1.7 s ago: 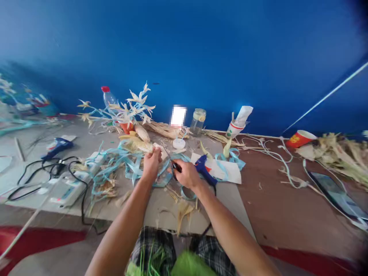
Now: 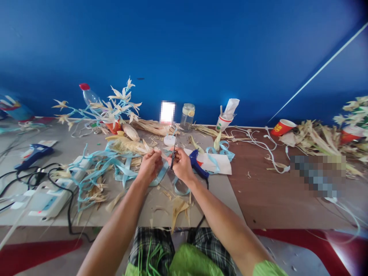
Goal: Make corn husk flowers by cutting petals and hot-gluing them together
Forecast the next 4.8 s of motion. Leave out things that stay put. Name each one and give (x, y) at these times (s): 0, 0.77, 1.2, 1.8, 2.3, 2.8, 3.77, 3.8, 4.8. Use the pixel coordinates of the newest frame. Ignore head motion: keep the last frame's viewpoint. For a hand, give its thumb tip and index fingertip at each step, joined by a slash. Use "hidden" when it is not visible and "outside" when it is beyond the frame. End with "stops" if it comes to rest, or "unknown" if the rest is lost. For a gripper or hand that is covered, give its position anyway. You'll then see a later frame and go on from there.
black-handled scissors: (174, 153) (168, 165) (168, 165) (168, 165) (169, 166) (169, 165) (169, 166) (169, 166) (173, 162)
left hand: (163, 150)/(156, 157) (149, 146)/(143, 155) (150, 147)/(145, 155) (151, 148)/(145, 154) (151, 148)/(146, 155) (152, 149)/(147, 156) (155, 150)/(150, 156) (155, 150)/(150, 156) (148, 146)/(144, 153)
right hand: (165, 158)/(169, 149) (167, 172)/(167, 170) (167, 173)/(168, 172) (169, 173)/(168, 172) (171, 175)/(168, 172) (173, 174)/(168, 171) (171, 176)/(168, 170) (171, 176)/(168, 170) (168, 169)/(168, 167)

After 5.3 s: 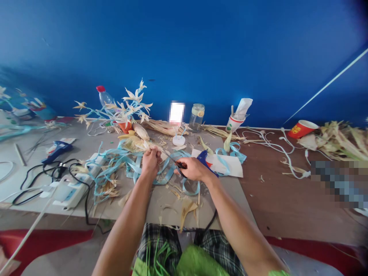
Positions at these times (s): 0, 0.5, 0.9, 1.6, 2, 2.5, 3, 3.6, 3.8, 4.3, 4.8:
left hand: (159, 145)/(156, 151) (160, 145)/(156, 152) (160, 145)/(156, 153) (160, 145)/(156, 152) (160, 145)/(156, 152) (161, 146)/(155, 152) (165, 146)/(162, 151) (170, 149)/(167, 151) stops
right hand: (175, 172)/(176, 169) (174, 170)/(177, 169) (174, 170)/(177, 170) (175, 170)/(176, 169) (176, 166)/(179, 168) (180, 165)/(181, 155) (179, 170)/(182, 162) (177, 171)/(179, 164) (176, 169)/(179, 166) (176, 166)/(177, 167) (174, 168)/(175, 165)

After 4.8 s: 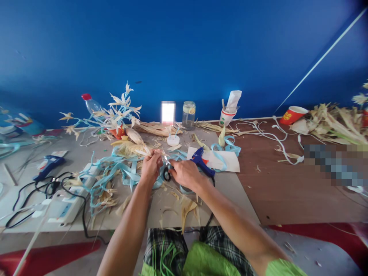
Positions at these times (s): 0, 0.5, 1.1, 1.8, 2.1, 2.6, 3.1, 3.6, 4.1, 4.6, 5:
black-handled scissors: (167, 166) (169, 164) (164, 169) hidden hidden hidden (175, 159) stops
corn husk petals: (152, 152) (152, 151) (152, 152) (154, 153) (157, 153) (159, 153) (157, 152) (160, 153) stops
left hand: (162, 150)/(160, 153) (162, 149)/(159, 154) (164, 150)/(160, 154) (163, 151)/(162, 152) (163, 151)/(163, 152) (165, 150)/(164, 153) (168, 152)/(166, 153) (175, 158)/(172, 159) (174, 156)/(171, 157) (174, 157)/(171, 159) (174, 157)/(172, 162)
right hand: (170, 169)/(171, 167) (171, 166)/(175, 169) (170, 165)/(170, 168) (169, 164)/(168, 164) (170, 163)/(168, 163) (168, 160)/(167, 156) (176, 155)/(176, 159) (176, 150)/(177, 154) (174, 154)/(175, 158) stops

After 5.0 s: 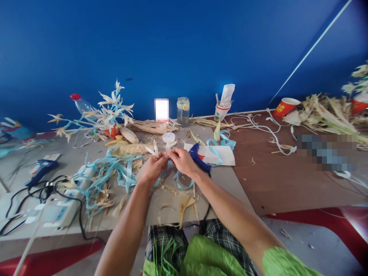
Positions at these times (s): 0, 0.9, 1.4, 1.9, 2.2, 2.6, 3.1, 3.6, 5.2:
corn husk petals: (155, 151) (151, 149) (158, 151) (167, 148) (167, 149) (168, 146) (167, 148) (169, 149) (159, 144)
right hand: (168, 152)/(170, 158) (171, 150)/(172, 156) (170, 150)/(171, 155) (173, 148)/(170, 151) (173, 147)/(172, 151) (174, 147)/(172, 151) (172, 148)/(173, 151) (169, 149)/(172, 154) (180, 147)/(178, 144)

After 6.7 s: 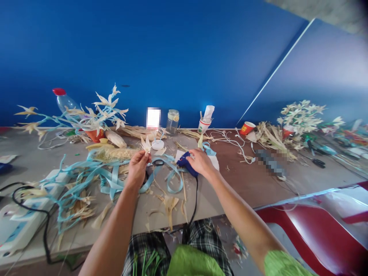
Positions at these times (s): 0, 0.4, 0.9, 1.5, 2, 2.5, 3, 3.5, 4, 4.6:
corn husk petals: (146, 145) (149, 145) (149, 146) (148, 147) (149, 148) (156, 153) (150, 149) stops
blue hot glue gun: (186, 163) (184, 160) (184, 154) (176, 155) (179, 156) (181, 146) (183, 158) (176, 163) stops
light blue ribbon strip: (174, 180) (174, 180) (185, 160) (176, 186) (185, 165) (179, 192) stops
white paper sheet: (209, 162) (209, 162) (178, 149) (165, 159) (171, 161) (177, 161) (175, 160) (194, 164) stops
left hand: (149, 153)/(148, 154) (150, 154)/(149, 154) (151, 154)/(150, 156) (152, 155)/(151, 156) (151, 156)/(151, 159) (160, 160)/(159, 162) (154, 157)/(153, 159) (154, 156)/(153, 160) (155, 156)/(154, 159) (154, 155)/(152, 156)
right hand: (187, 157)/(188, 153) (186, 169)/(188, 163) (185, 161)/(186, 157) (177, 163)/(178, 155) (177, 163)/(174, 159) (180, 152)/(184, 146) (185, 161)/(176, 161) (177, 167)/(172, 168) stops

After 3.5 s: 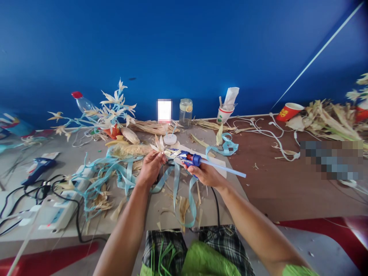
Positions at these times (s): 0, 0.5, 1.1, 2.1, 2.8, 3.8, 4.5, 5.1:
corn husk petals: (160, 146) (161, 145) (158, 144) (158, 145) (157, 144) (154, 144) stops
blue hot glue gun: (190, 159) (191, 158) (190, 159) (178, 165) (177, 167) (180, 164) (181, 163) (189, 160)
left hand: (163, 154)/(163, 158) (163, 154)/(164, 157) (162, 153)/(161, 154) (162, 154)/(161, 153) (162, 153)/(160, 153) stops
right hand: (188, 167)/(183, 167) (189, 165)/(182, 168) (188, 167)/(185, 167) (180, 176)/(178, 165) (180, 176)/(179, 166) (179, 177)/(181, 168) (181, 176)/(182, 168) (188, 171)/(189, 166)

